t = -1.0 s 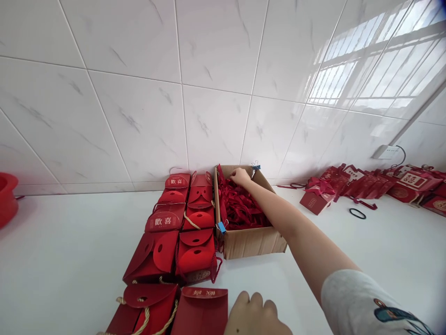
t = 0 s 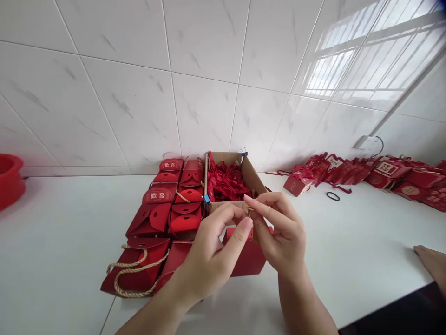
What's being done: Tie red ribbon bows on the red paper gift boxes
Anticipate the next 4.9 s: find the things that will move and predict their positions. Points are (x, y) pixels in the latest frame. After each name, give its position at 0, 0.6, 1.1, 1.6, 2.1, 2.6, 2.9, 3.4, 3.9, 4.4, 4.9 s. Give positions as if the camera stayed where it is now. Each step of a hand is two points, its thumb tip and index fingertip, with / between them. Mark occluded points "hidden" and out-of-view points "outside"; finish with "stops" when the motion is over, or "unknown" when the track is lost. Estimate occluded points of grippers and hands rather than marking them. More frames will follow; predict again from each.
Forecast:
tan handle strap: (249, 211) (242, 215) (236, 208) (236, 215) (242, 228) outside outside outside (252, 262) (248, 258) (246, 259)
left hand: (248, 223)/(252, 228) (242, 220)/(246, 228) (237, 216)/(238, 223) (236, 218)/(241, 223) (240, 239)/(241, 249) outside outside outside (246, 245)/(240, 239) (241, 240)/(227, 235) (240, 237)/(247, 237)
right hand: (255, 211)/(246, 196) (253, 216)/(241, 202) (241, 218)/(232, 197) (242, 213)/(235, 212) (250, 236)/(245, 235) outside outside outside (262, 254)/(261, 252) (258, 250)/(257, 248) (252, 251)/(252, 247)

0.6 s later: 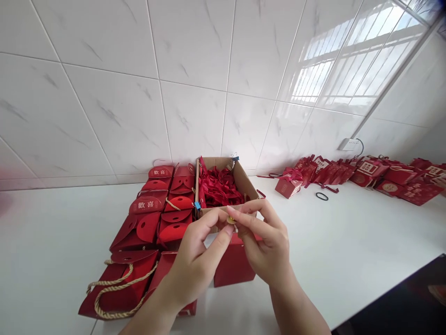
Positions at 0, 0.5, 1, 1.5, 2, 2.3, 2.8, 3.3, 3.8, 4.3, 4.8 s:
plain red tapered gift box: (233, 263) (233, 263) (233, 263) (233, 263) (233, 263) (233, 263) (233, 263) (239, 270) (240, 267) (238, 270) (237, 270)
tan handle strap: (231, 221) (226, 215) (226, 221) (231, 234) outside outside outside (245, 268) (241, 264) (239, 265) (234, 269)
left hand: (232, 226)/(237, 234) (227, 223)/(229, 229) (226, 224)/(231, 229) (229, 245)/(231, 256) outside outside outside (238, 251)/(233, 245) (234, 247)/(220, 242) (232, 244)/(240, 243) (228, 243)/(234, 245)
right hand: (244, 221)/(228, 209) (231, 224)/(220, 204) (233, 219)/(225, 218) (240, 242)/(233, 241) outside outside outside (255, 260)/(254, 257) (251, 256)/(251, 253) (246, 257)/(245, 253) (243, 255)/(244, 254)

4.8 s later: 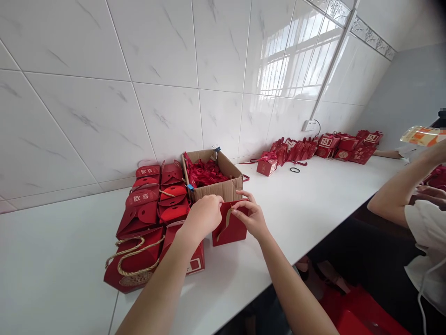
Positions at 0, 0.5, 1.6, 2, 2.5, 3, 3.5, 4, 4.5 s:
plain red tapered gift box: (229, 223) (232, 228) (255, 235) (263, 243) (255, 245) (255, 244) (261, 241) (261, 236) (258, 237)
tan handle strap: (226, 222) (230, 226) (253, 221) (247, 232) (243, 251) (242, 249) (247, 242) (246, 246) (243, 252)
left hand: (219, 204)/(224, 208) (222, 206)/(222, 218) (238, 225)/(245, 227) (226, 226)/(236, 224) (231, 225)/(253, 212) (231, 223)/(254, 223) (257, 236)/(265, 233) (261, 245)/(266, 246) (249, 260)/(264, 255)
right hand: (232, 211)/(232, 211) (236, 212)/(236, 211) (258, 223)/(263, 221) (268, 240)/(276, 237) (264, 262)/(273, 261) (265, 261)/(274, 260) (264, 255)/(273, 254) (266, 252)/(274, 250) (266, 252)/(271, 250)

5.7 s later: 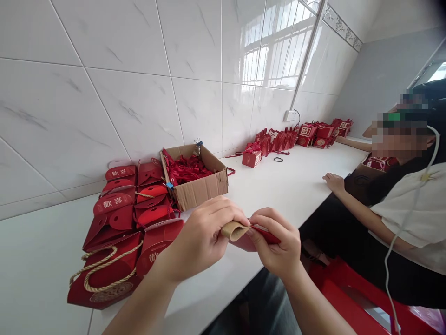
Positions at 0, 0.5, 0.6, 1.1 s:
tan handle strap: (234, 231) (226, 227) (225, 227) (233, 221)
left hand: (232, 225)/(249, 229) (238, 231)/(246, 225) (238, 230)/(244, 226) (245, 222)/(246, 228)

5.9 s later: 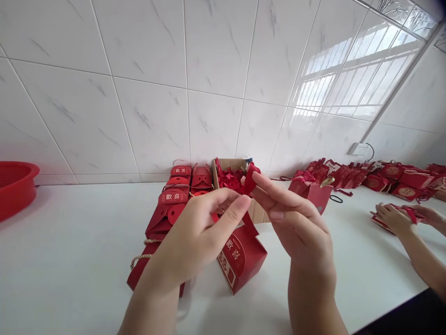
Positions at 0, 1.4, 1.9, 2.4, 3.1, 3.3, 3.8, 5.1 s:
square red gift box with printed characters: (240, 258) (240, 258) (240, 258) (240, 258) (249, 258) (243, 255) (233, 269) (242, 276)
red satin ribbon: (249, 179) (245, 207) hidden hidden (307, 261) (292, 264) (288, 269) (281, 289)
small gold strip: hidden (312, 242) (318, 250) (268, 177) hidden hidden hidden hidden
right hand: (273, 211)/(255, 175) (331, 185)/(329, 186) (325, 258)/(328, 259) (273, 177)/(272, 178) (285, 223)/(286, 231) (277, 214)/(275, 219) (276, 226)/(277, 226) (257, 253)/(250, 249)

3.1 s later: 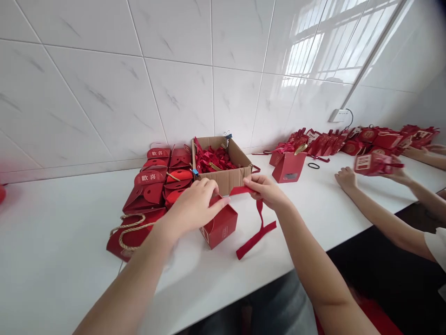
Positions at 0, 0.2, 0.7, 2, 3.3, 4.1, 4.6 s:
square red gift box with printed characters: (220, 223) (219, 223) (208, 235) (215, 238) (216, 244) stops
red satin ribbon: (260, 216) (252, 221) (247, 225) (238, 241) (236, 261) (243, 256) (231, 235)
left hand: (228, 200)/(215, 207) (229, 219)/(216, 201) (209, 242)/(207, 209) (212, 249)/(201, 212) (204, 269)/(195, 216) (183, 210)/(183, 217) (111, 144)/(112, 159)
right hand: (242, 188)/(246, 195) (239, 182)/(240, 187) (238, 192)/(240, 193) (220, 216)/(215, 215) (192, 223)/(196, 232) (266, 260)/(253, 277) (256, 233)/(257, 242)

